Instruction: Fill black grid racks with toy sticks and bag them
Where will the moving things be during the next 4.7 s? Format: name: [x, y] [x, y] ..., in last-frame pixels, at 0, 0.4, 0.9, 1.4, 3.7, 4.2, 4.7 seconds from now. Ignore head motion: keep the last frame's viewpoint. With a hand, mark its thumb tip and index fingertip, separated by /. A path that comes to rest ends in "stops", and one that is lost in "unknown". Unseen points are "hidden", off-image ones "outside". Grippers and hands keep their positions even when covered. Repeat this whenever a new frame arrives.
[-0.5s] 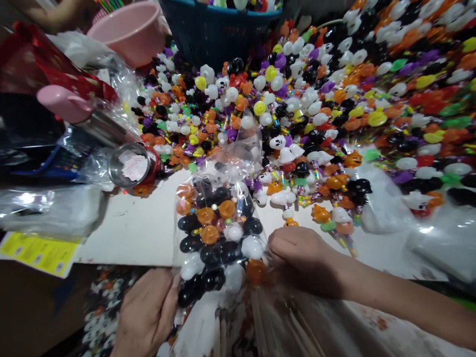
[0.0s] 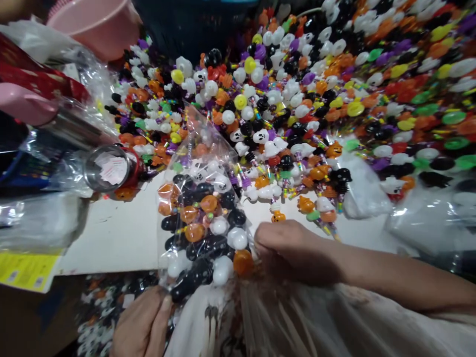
clear bag of toy sticks: [202, 220] [206, 221] [209, 221] [211, 219] hidden hidden [214, 289]
left hand: [166, 306]/[168, 318] [200, 296]/[167, 272] [197, 284]/[176, 272] [198, 269]/[194, 255] unknown
right hand: [263, 259]/[276, 263] [277, 237]/[271, 234] [260, 241]/[260, 236] [266, 251]/[266, 251] unknown

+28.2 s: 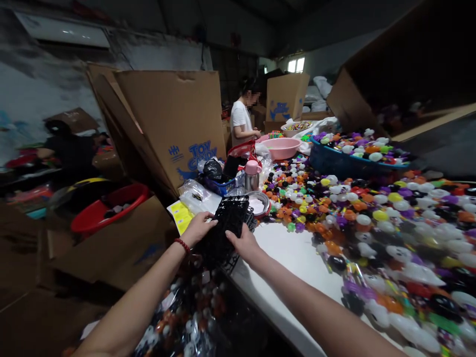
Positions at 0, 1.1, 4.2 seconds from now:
left hand: [217, 220]/[215, 220] [219, 212]/[214, 214] [177, 196]/[165, 188]

